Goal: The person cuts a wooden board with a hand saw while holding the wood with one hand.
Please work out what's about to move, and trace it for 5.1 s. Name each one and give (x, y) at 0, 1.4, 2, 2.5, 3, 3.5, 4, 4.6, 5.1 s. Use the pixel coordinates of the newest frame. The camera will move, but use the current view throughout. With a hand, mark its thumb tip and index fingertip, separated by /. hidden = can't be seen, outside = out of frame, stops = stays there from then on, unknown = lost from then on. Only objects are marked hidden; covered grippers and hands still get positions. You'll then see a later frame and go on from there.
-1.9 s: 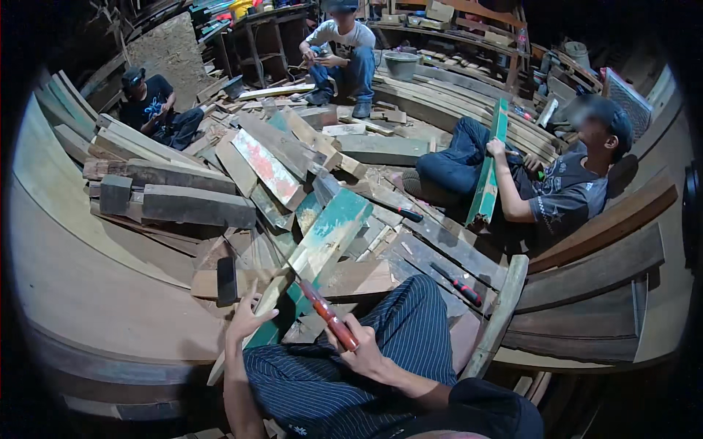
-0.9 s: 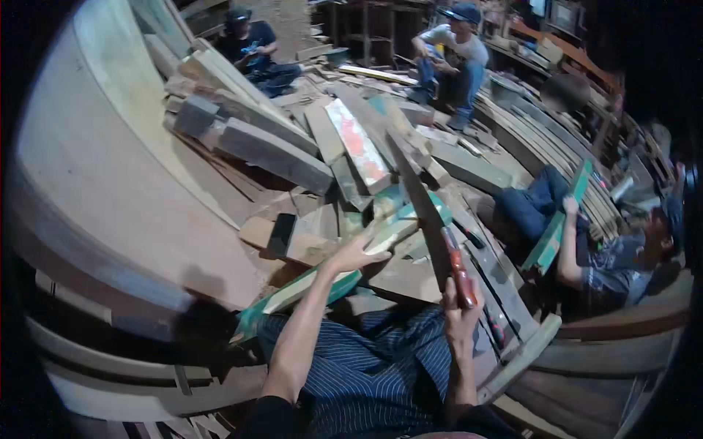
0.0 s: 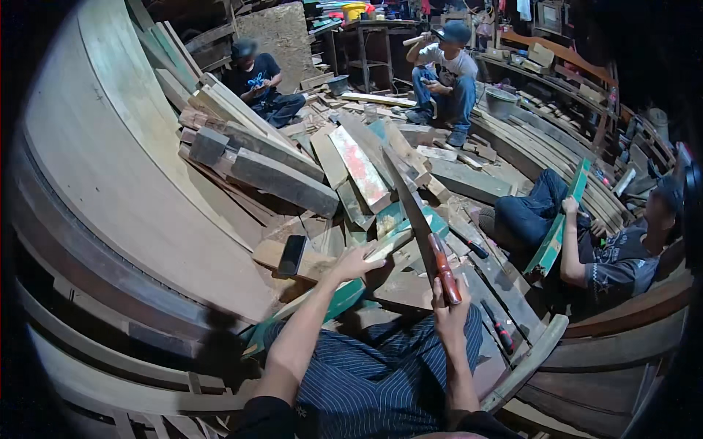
hand saw with red-brown handle: (422, 228) (425, 230) (426, 230) (427, 228) (427, 228) (424, 233) (429, 237) (426, 245) (419, 257)
pale wooden board: (341, 274) (348, 274) (347, 276) (347, 278) (348, 276) (339, 277) (357, 276) (363, 271) (364, 274)
left hand: (385, 261)/(374, 238) (388, 263)/(377, 243) (389, 264)/(381, 240) (393, 265)/(385, 241) (392, 265)/(384, 238) (387, 265)/(375, 242) (388, 271)/(382, 244) (389, 272)/(380, 245) (379, 287)/(372, 248)
right hand: (436, 278)/(442, 281) (440, 290)/(446, 292) (442, 292)/(447, 296) (444, 293)/(450, 296) (444, 292)/(451, 295) (443, 288)/(448, 290) (448, 293)/(458, 291) (439, 299)/(449, 294) (433, 310)/(441, 304)

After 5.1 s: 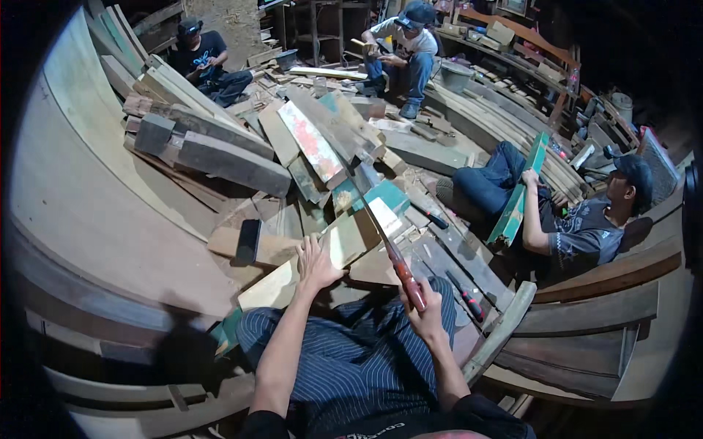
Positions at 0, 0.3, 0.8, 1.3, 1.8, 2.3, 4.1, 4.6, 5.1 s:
hand saw with red-brown handle: (381, 234) (372, 241) (365, 243) (351, 232) (351, 230) (353, 231) (348, 225) (350, 229) (355, 228)
pale wooden board: (323, 255) (309, 267) stops
left hand: (340, 267)/(328, 227) (329, 272)/(312, 234) (336, 273)/(309, 240) (339, 283)/(312, 242) stops
right hand: (402, 288)/(410, 281) (391, 292)/(396, 282) (392, 305)/(397, 293) (374, 319)/(381, 311) stops

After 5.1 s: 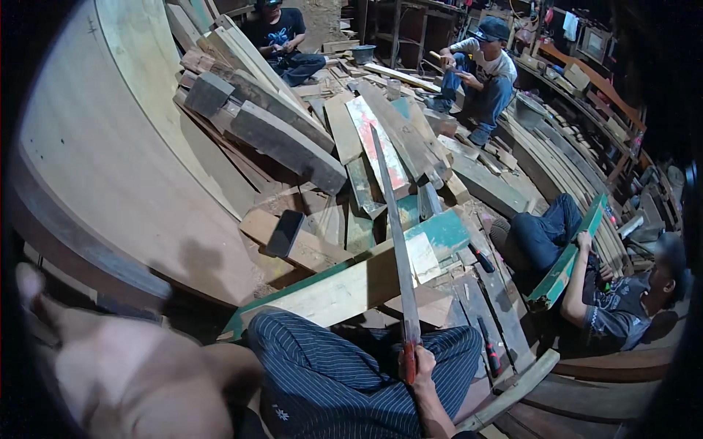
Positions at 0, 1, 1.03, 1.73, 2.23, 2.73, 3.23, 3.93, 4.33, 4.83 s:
hand saw with red-brown handle: (401, 252) (425, 278) (424, 279) (428, 285) (433, 282) (433, 282) (448, 303) (445, 306) (411, 235) (444, 312)
left hand: (123, 386)/(46, 291) (353, 316)/(343, 264) (352, 317)/(343, 265) (359, 314)/(347, 262) (385, 305)/(368, 256) (381, 310)/(369, 259) (386, 308)/(375, 259) stops
right hand: (397, 350)/(406, 352) (438, 361)/(447, 359) (441, 363)/(450, 360) (447, 361)/(458, 358) (458, 359)/(469, 355) (457, 353)/(467, 352) (474, 397)/(484, 394) (464, 405)/(474, 401) (426, 284)/(434, 279) (466, 409)/(475, 405)

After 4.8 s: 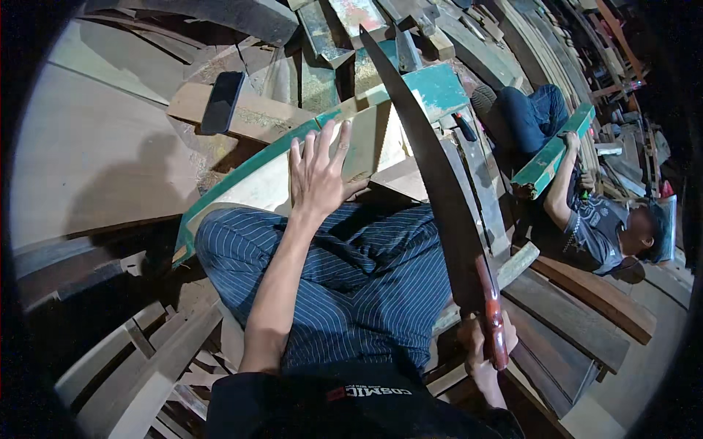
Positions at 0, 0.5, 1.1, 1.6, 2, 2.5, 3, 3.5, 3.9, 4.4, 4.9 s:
hand saw with red-brown handle: (443, 192) (448, 184) (442, 170) (448, 166) (415, 84) (458, 184) (411, 83) (409, 76) (434, 156) (461, 173) (470, 165)
pale wooden board: (311, 172) (306, 149) (317, 152) (323, 156) (324, 162) (319, 166) (317, 172) (310, 163) stops
left hand: (366, 177)/(348, 119) (359, 155)/(360, 95) (372, 168)/(355, 107) (368, 171)/(356, 122) (365, 169)/(369, 109) (372, 170)/(368, 116) (371, 179)/(366, 126) (373, 173)/(368, 121) (365, 158)/(358, 115) (369, 152)/(353, 101) (359, 162)/(357, 106)
right hand: (470, 320)/(478, 314) (458, 286)/(466, 288) (464, 283)/(473, 286) (472, 282)/(485, 277) (434, 151)/(442, 150) (490, 311)/(499, 302) (437, 157)/(440, 149) (433, 168)/(436, 160) (460, 272)/(466, 271) (510, 286)/(523, 279) (520, 294)/(530, 271)

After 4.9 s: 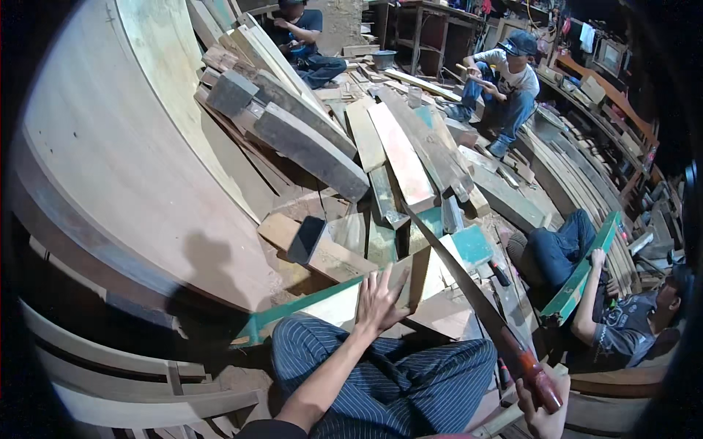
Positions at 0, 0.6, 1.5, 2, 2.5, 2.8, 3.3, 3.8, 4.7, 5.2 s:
hand saw with red-brown handle: (478, 300) (487, 301) (454, 263) (455, 258) (454, 257) (453, 253) (454, 255) (452, 256) (452, 255) (453, 260)
left hand: (407, 305)/(408, 262) (414, 303)/(415, 264) (412, 309)/(409, 270) (411, 309)/(409, 270) (412, 308)/(408, 271) (413, 308)/(409, 269) (412, 307)/(410, 268) (411, 308)/(409, 268) (366, 258)/(357, 260) (387, 276)/(382, 243)
right hand: (519, 388)/(528, 370) (518, 376)/(526, 369) (471, 333)/(468, 341) (469, 334)/(457, 339) (469, 334)/(456, 338) (469, 334)/(458, 338) (469, 332)/(459, 338) (468, 331)/(458, 337) (469, 332)/(457, 335) (469, 337)/(458, 341)

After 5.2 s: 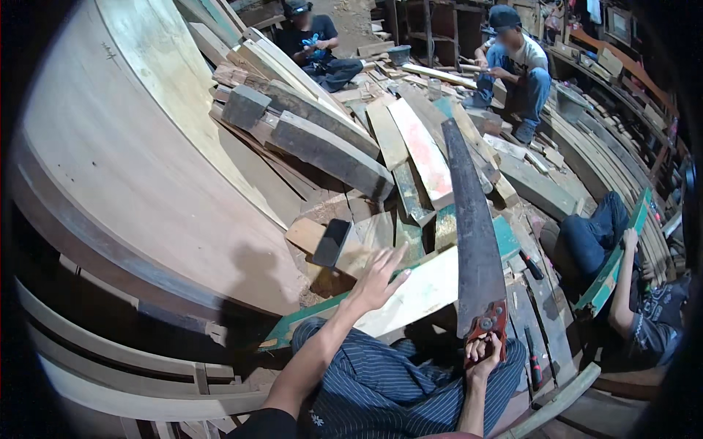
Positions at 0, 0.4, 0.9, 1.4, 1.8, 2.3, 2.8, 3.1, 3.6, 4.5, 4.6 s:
hand saw with red-brown handle: (479, 250) (483, 262) (484, 271) (477, 270) (475, 265) (474, 265) (491, 297) (477, 257) (468, 247) (448, 229) (454, 231)
pale wooden board: (401, 300) (401, 289) (398, 293) (395, 294) (395, 293) (396, 293) (394, 293) (396, 299) (397, 303) (383, 299) (389, 297)
left hand: (408, 270)/(401, 237) (432, 291)/(421, 247) (422, 277)/(422, 252) (421, 277)/(425, 251) (424, 278)/(427, 251) (422, 276)/(425, 251) (423, 276)/(427, 250) (428, 283)/(432, 257) (434, 288)/(421, 271) (413, 265)/(410, 266) (432, 263)/(422, 265)
right hand: (498, 332)/(486, 335) (509, 332)/(506, 333) (505, 342)/(515, 341) (496, 343)/(505, 346) (500, 330)/(509, 333) (491, 330)/(503, 334) (508, 378)/(521, 372) (498, 308)/(501, 300) (482, 304)/(489, 303) (465, 276)/(472, 277) (469, 277)/(476, 279)

